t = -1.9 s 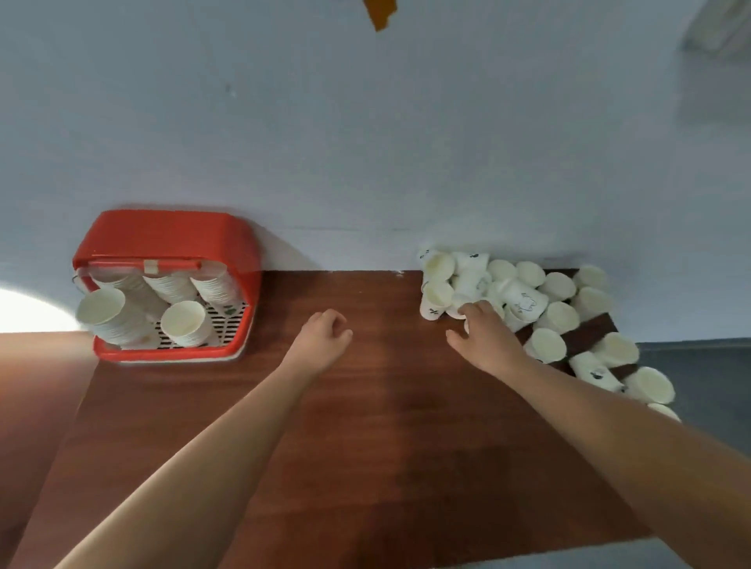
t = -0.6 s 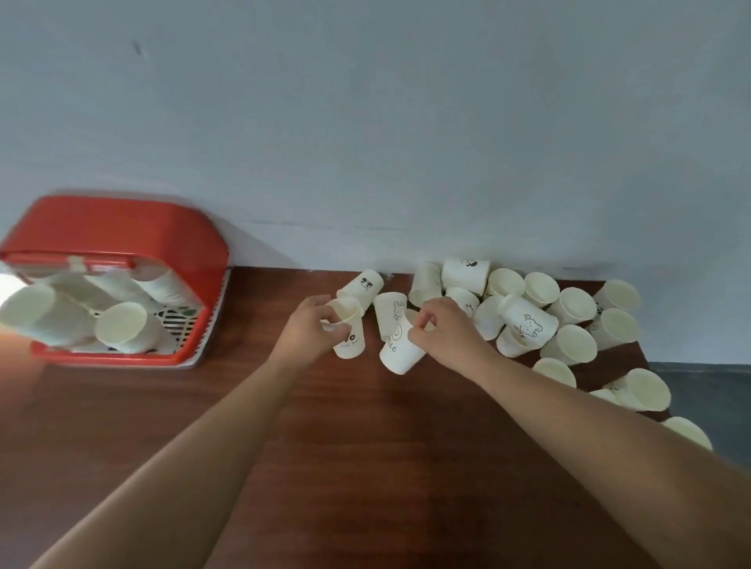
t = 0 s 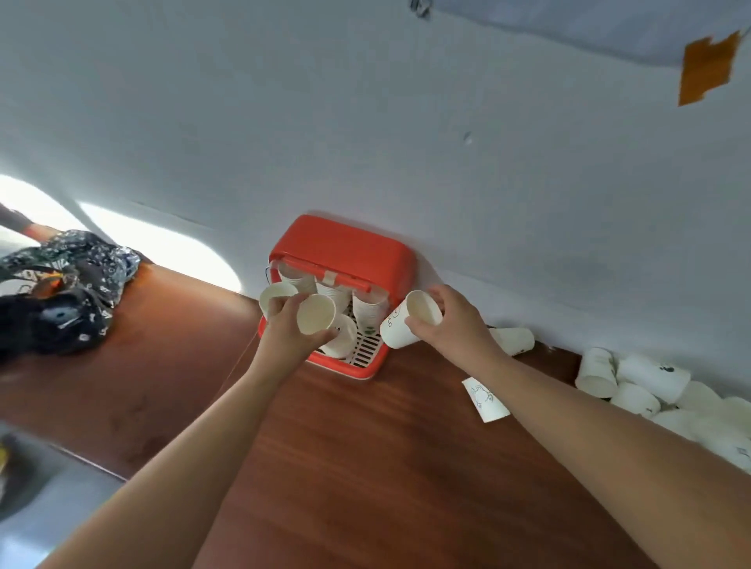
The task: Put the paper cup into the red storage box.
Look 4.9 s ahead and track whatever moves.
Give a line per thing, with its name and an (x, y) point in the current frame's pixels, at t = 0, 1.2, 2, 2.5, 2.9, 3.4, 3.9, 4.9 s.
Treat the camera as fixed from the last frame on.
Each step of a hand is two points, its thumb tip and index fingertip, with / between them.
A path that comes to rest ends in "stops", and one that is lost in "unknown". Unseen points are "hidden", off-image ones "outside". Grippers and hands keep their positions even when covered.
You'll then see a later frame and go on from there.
white paper cup with cartoon drawing: (410, 320) (335, 330) (339, 330) (339, 330) (339, 330) (339, 330) (339, 330) hidden
white paper cup with panda print: (512, 340) (512, 340) (512, 340) (512, 340) (495, 344) (473, 345) (401, 329) (341, 321)
white paper cup with cartoon drawing: (486, 399) (486, 399) (415, 498) (440, 391) (410, 372) (378, 375) (301, 317) hidden
left hand: (336, 334)/(309, 294) (321, 339)/(327, 319) (382, 466)/(377, 447) (472, 392)/(458, 366) (464, 359)/(446, 345) (426, 371)/(414, 352) (324, 319)/(297, 296) (308, 314)/(318, 309)
right hand: (408, 321)/(425, 290) (334, 347)/(336, 304) (392, 527)/(407, 481) (454, 419)/(470, 380) (523, 364)/(512, 331) (487, 365)/(490, 330) (397, 341)/(410, 303) (321, 334)/(344, 301)

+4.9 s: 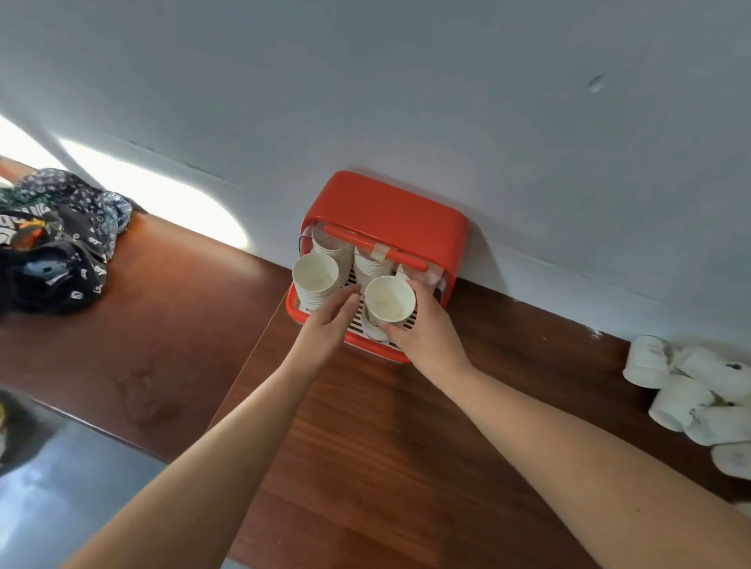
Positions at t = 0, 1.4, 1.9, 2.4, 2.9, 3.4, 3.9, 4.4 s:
white paper cup with green print: (648, 360) (648, 360) (651, 360) (616, 346) (497, 343) (376, 294) (383, 302) hidden
white paper cup with panda print: (716, 372) (716, 372) (712, 366) (714, 355) (595, 344) (486, 312) (437, 300) (385, 317)
left hand: (360, 297)/(366, 288) (651, 370)/(632, 354) (685, 371)/(638, 364) (638, 360)/(605, 338) (516, 351)/(486, 322) (394, 308)/(365, 263) (378, 326)/(360, 281) (334, 310)/(300, 261)
right hand: (374, 321)/(398, 282) (738, 412)/outside (727, 390)/(740, 364) (726, 380)/(737, 353) (607, 364)/(630, 330) (487, 334)/(518, 289) (434, 321)/(464, 260) (378, 340)/(389, 283)

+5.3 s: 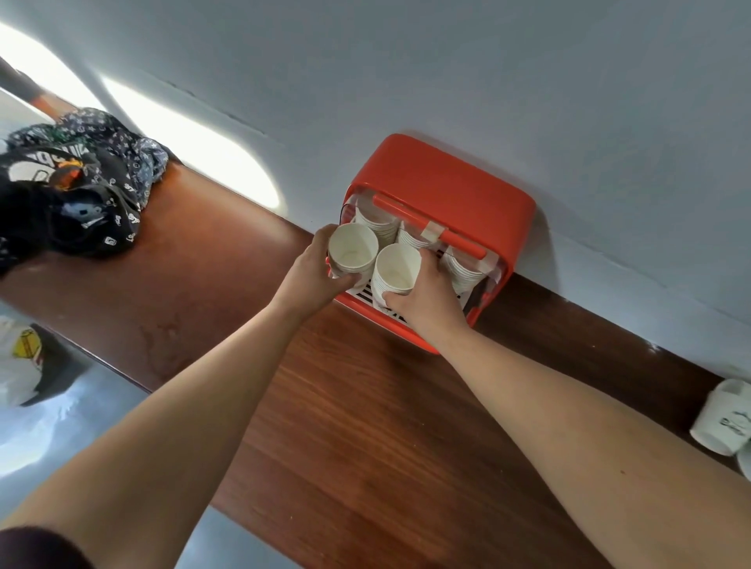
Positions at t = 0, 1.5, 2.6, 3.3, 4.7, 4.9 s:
white paper cup with panda print: hidden outside outside outside (433, 364) (427, 354)
white paper cup with black print: hidden outside outside outside (465, 341) (446, 336)
left hand: (360, 276)/(341, 229) outside outside outside (440, 373)/(435, 319) (445, 368)/(438, 317)
right hand: (383, 293)/(416, 249) outside outside outside (456, 340)/(465, 313) (442, 337)/(443, 319)

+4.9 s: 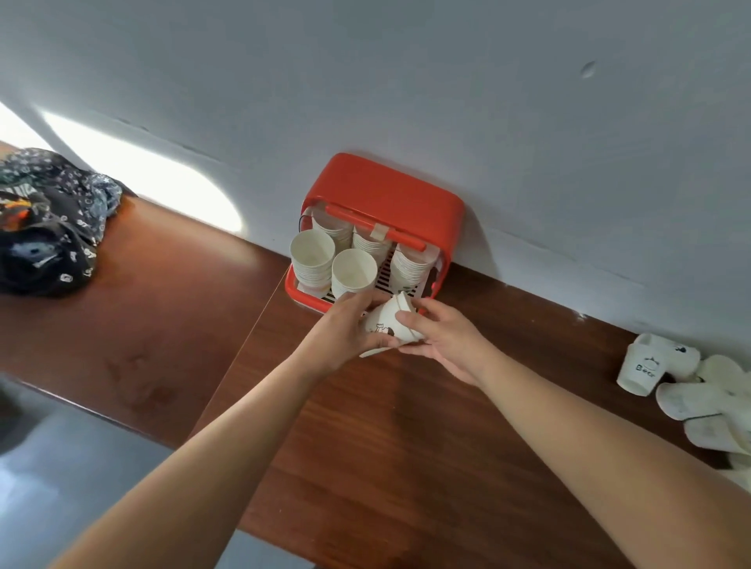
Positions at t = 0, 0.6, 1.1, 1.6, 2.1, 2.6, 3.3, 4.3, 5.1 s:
white paper cup with Bear print: (642, 368) (642, 368) (642, 368) (642, 368) (642, 368) (643, 364) (531, 335) (396, 307) hidden
white paper cup with cartoon drawing: outside outside outside outside outside (724, 409) (582, 322) (433, 299) (401, 300)
left hand: (400, 343)/(391, 302) (349, 292)/(345, 283) (347, 300)/(344, 274) (460, 380)/(451, 354) (683, 392)/(666, 373) (651, 380)/(619, 358) (545, 347)/(511, 302) (397, 329)/(385, 287) (385, 304)/(390, 295)
right hand: (395, 318)/(397, 305) (384, 319)/(411, 285) (381, 320)/(409, 287) (557, 387)/(575, 368) outside outside (610, 333)/(626, 303) (427, 318)/(455, 276) (412, 312)/(420, 289)

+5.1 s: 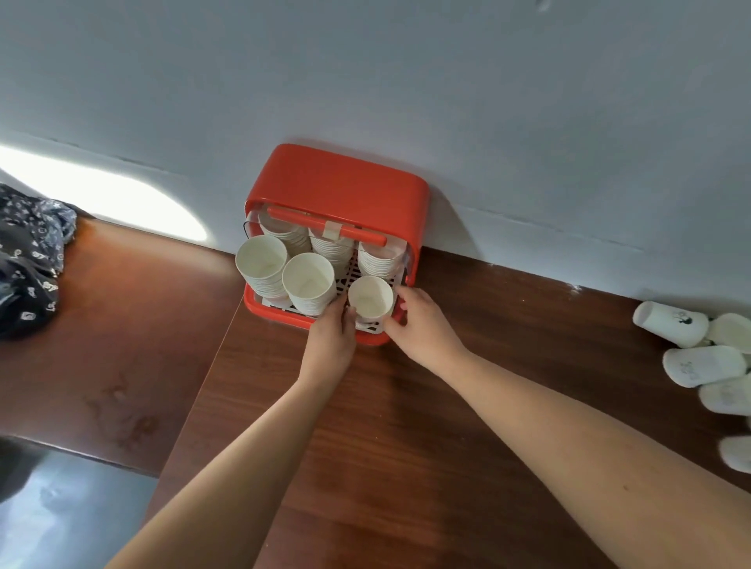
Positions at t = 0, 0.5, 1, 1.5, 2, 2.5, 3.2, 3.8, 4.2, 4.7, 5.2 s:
white paper cup with black print: outside outside outside outside outside (654, 410) (369, 298) hidden hidden hidden hidden
white paper cup with black print: outside outside outside outside outside (740, 393) (449, 300) (385, 294) (372, 304) stops
left hand: (351, 309)/(357, 297) (499, 388)/(502, 387) outside outside outside (671, 455)/(659, 378) (383, 325)/(356, 270) (356, 324)/(357, 289) (360, 315)/(356, 287) (382, 366)/(378, 356) (691, 497)/(676, 481)
right hand: (381, 315)/(389, 286) (672, 439)/(680, 414) outside outside outside outside (455, 333)/(480, 281) (379, 315)/(396, 272) (367, 327)/(374, 283) (482, 371)/(497, 337) outside

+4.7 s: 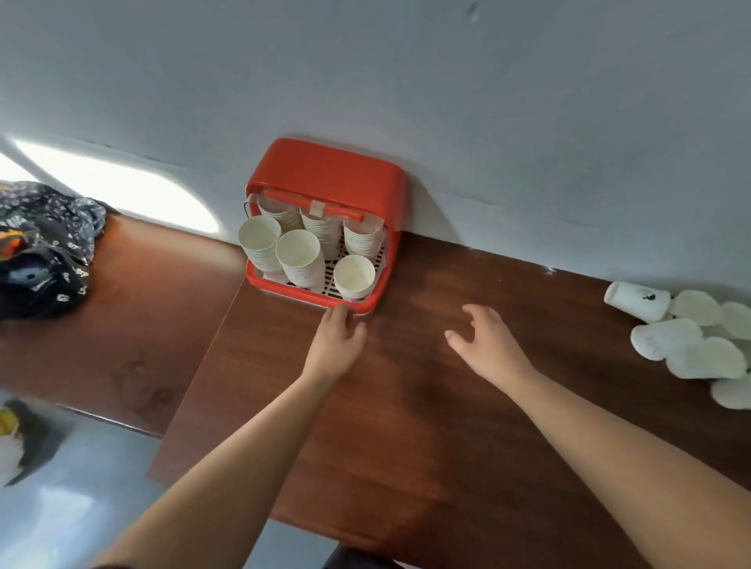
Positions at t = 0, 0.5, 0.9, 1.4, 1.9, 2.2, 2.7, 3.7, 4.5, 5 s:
white paper cup: outside outside outside outside outside outside (432, 324) (353, 277) hidden hidden
white paper cup with green print: outside outside outside outside outside outside (590, 323) (378, 254) (354, 273) (361, 276)
left hand: (360, 327)/(358, 320) (628, 440)/(618, 429) outside outside outside outside (447, 349)/(419, 293) (356, 295)/(346, 260) (343, 285)/(336, 270) (434, 312)/(423, 302)
right hand: (446, 331)/(463, 305) outside outside outside outside outside (586, 337)/(602, 284) (376, 275)/(392, 234) (355, 293)/(374, 259) (537, 318)/(551, 300)

